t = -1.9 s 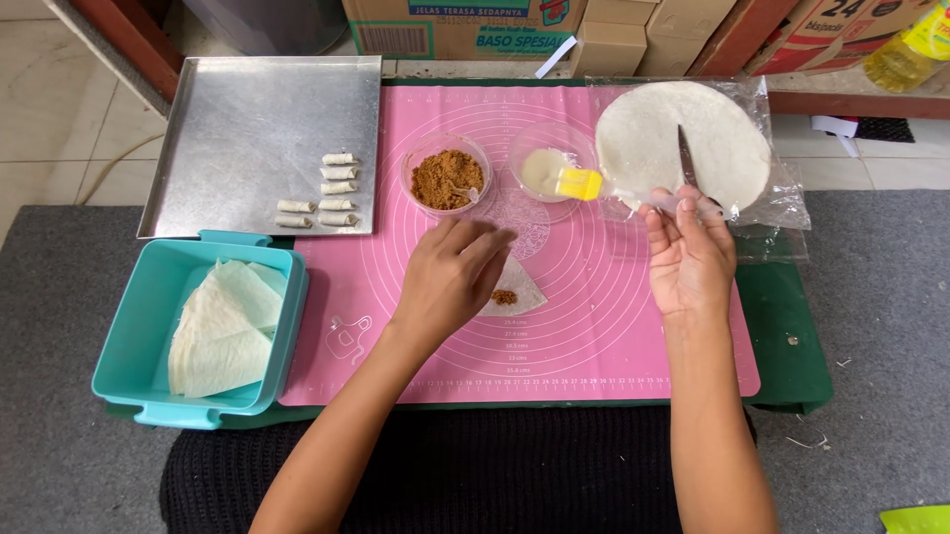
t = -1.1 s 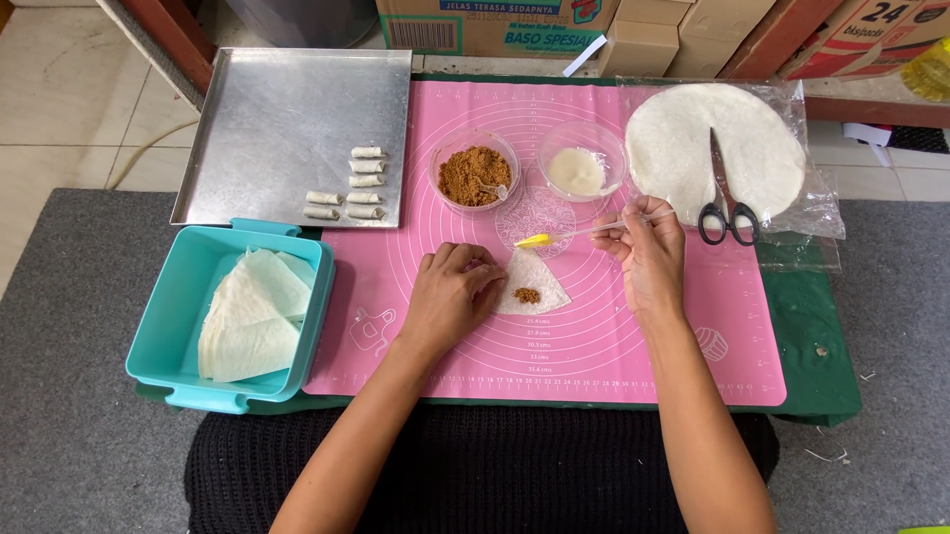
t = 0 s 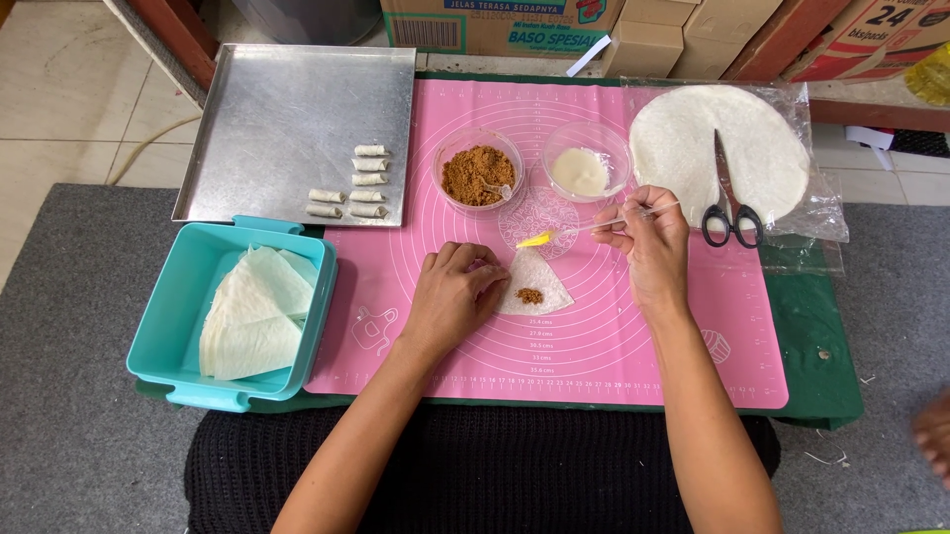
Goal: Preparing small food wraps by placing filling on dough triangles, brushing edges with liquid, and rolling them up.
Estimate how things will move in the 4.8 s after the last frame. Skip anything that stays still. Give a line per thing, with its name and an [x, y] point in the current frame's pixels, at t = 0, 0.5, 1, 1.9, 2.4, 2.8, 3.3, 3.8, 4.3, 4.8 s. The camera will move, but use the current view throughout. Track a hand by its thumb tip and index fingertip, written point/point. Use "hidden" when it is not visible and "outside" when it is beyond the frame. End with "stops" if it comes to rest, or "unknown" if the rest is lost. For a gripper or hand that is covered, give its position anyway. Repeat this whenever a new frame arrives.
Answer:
right hand: [630, 203]/[636, 200] [642, 211]/[645, 198] [631, 217]/[630, 214] [629, 222]/[626, 222] [627, 222]/[627, 221] [631, 221]/[628, 220] [634, 223]/[632, 222] [632, 225]/[629, 225] [647, 221]/[643, 221] [637, 225]/[633, 225]

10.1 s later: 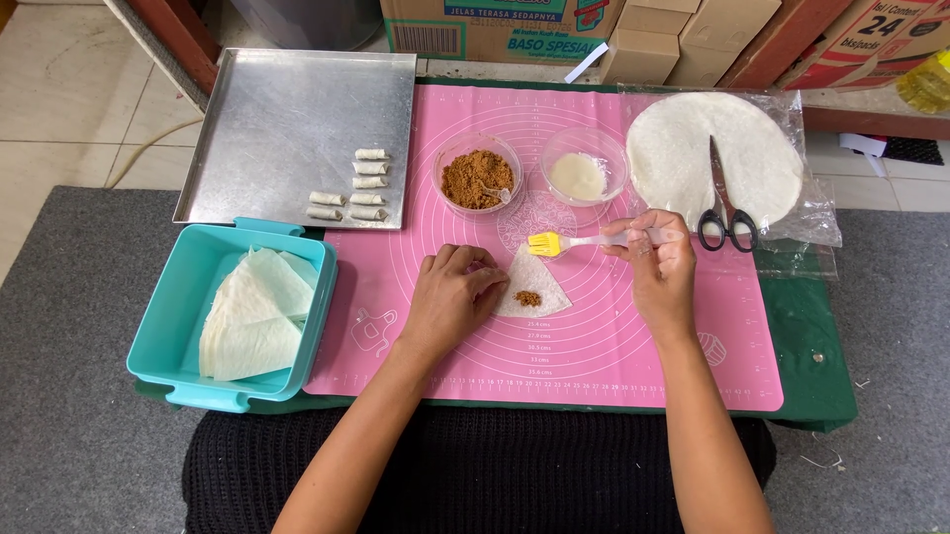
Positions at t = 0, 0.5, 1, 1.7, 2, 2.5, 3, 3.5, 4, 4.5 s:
yellow pastry brush with clear handle: [601, 240] [594, 241] [606, 233] [641, 192] stops
left hand: [497, 287]/[501, 280] [498, 289]/[500, 281] [496, 288]/[500, 281] [496, 290]/[500, 282] [496, 289]/[500, 282] [500, 293]/[502, 275] [504, 316]/[504, 309] [503, 314]/[500, 312] [511, 315]/[507, 305] [500, 305]/[504, 300]
right hand: [638, 229]/[638, 227] [630, 229]/[628, 229] [648, 223]/[649, 220] [661, 185]/[677, 178] [652, 208]/[699, 175] [668, 247]/[686, 228] [549, 315]/[549, 319] [538, 323]/[538, 321] [530, 321]/[533, 317] [529, 324]/[532, 322]

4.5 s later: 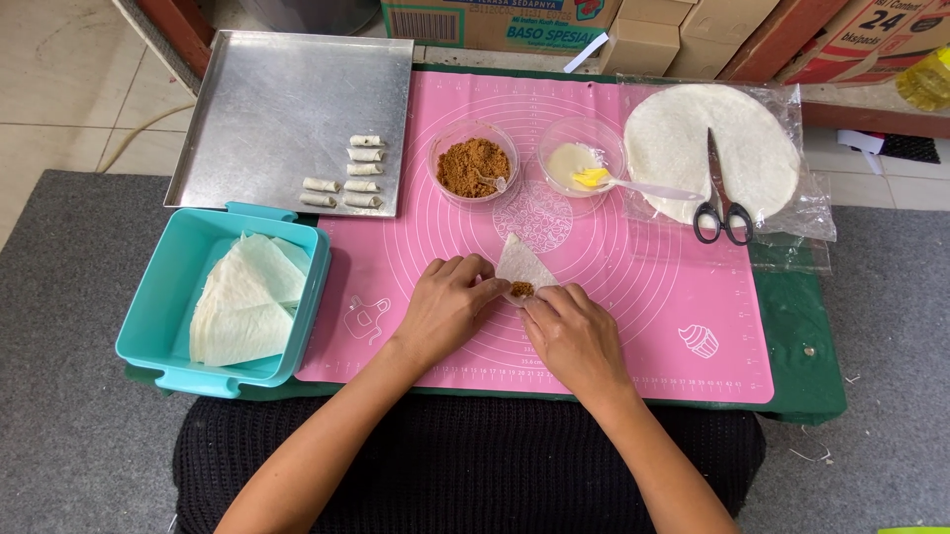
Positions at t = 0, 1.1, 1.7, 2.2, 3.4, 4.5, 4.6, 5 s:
left hand: [496, 292]/[499, 288] [516, 292]/[519, 282] [513, 304]/[518, 294] stops
right hand: [524, 312]/[527, 310] [532, 315]/[534, 306] [543, 318]/[528, 305] [564, 298]/[573, 292] [532, 296]/[526, 296] [535, 300]/[532, 279] [539, 299]/[526, 271] [545, 301]/[527, 270]

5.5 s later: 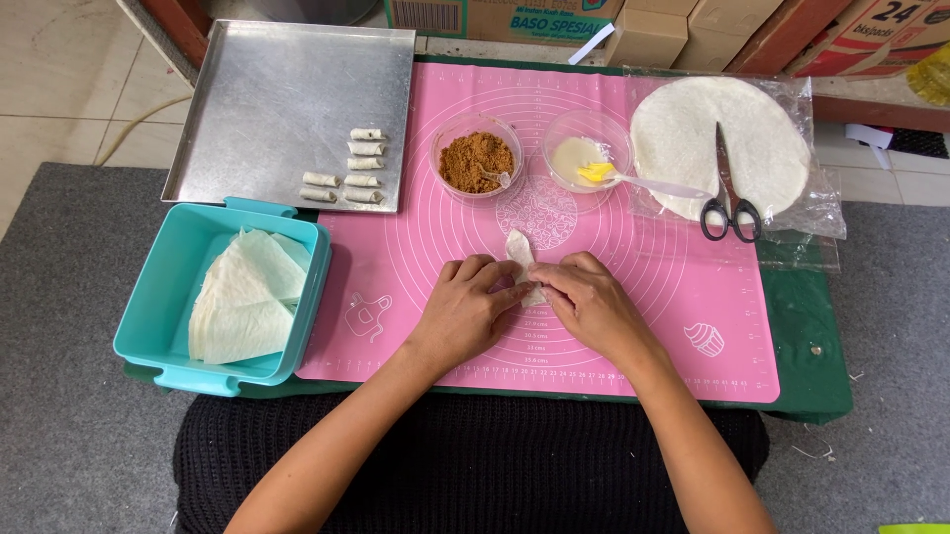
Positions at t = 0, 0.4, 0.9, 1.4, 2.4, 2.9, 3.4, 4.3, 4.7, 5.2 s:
left hand: [512, 308]/[524, 293] [520, 312]/[524, 296] [524, 305]/[520, 298] [520, 299]/[520, 296] [518, 293]/[516, 289] [521, 293]/[518, 289] [519, 289]/[517, 282] [518, 279]/[514, 277] [515, 288]/[515, 274] [519, 279]/[516, 271]
right hand: [550, 293]/[533, 281] [547, 297]/[539, 291] [539, 298]/[538, 296] [532, 303]/[537, 294] [538, 290]/[536, 286] [536, 298]/[534, 294] [542, 290]/[539, 284] stops

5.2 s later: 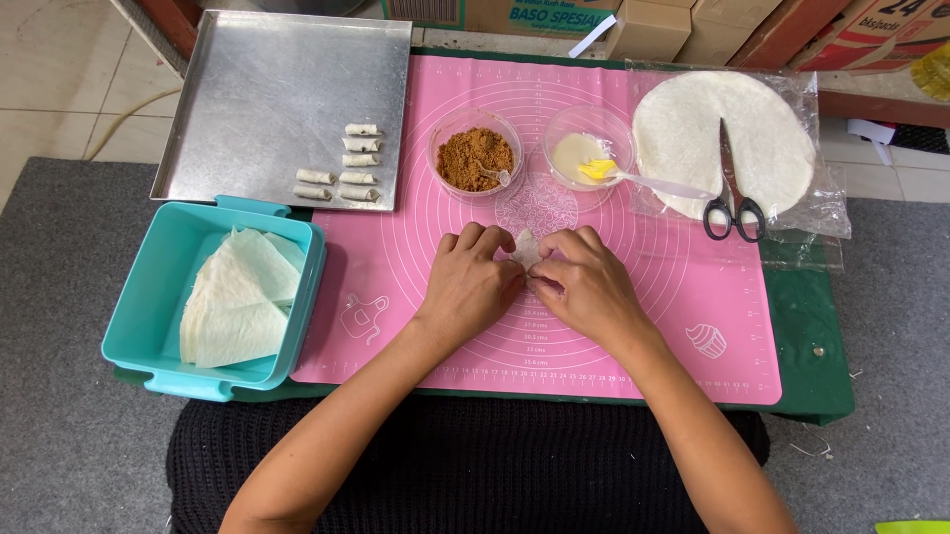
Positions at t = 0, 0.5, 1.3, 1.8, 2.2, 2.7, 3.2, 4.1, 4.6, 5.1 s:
left hand: [519, 280]/[516, 272] [515, 275]/[517, 269] [514, 268]/[517, 260] [517, 266]/[516, 257] [517, 268]/[515, 261] [518, 260]/[517, 253] [518, 267]/[516, 256] [515, 267]/[515, 255] [515, 258]/[513, 251] [515, 253]/[515, 247]
right hand: [541, 285]/[540, 279] [541, 275]/[540, 272] [541, 271]/[539, 267] [537, 270]/[539, 265] [534, 269]/[542, 267] [539, 263]/[538, 261] [539, 266]/[542, 261] [534, 269]/[543, 266] [538, 259]/[537, 256] [536, 259]/[535, 254]

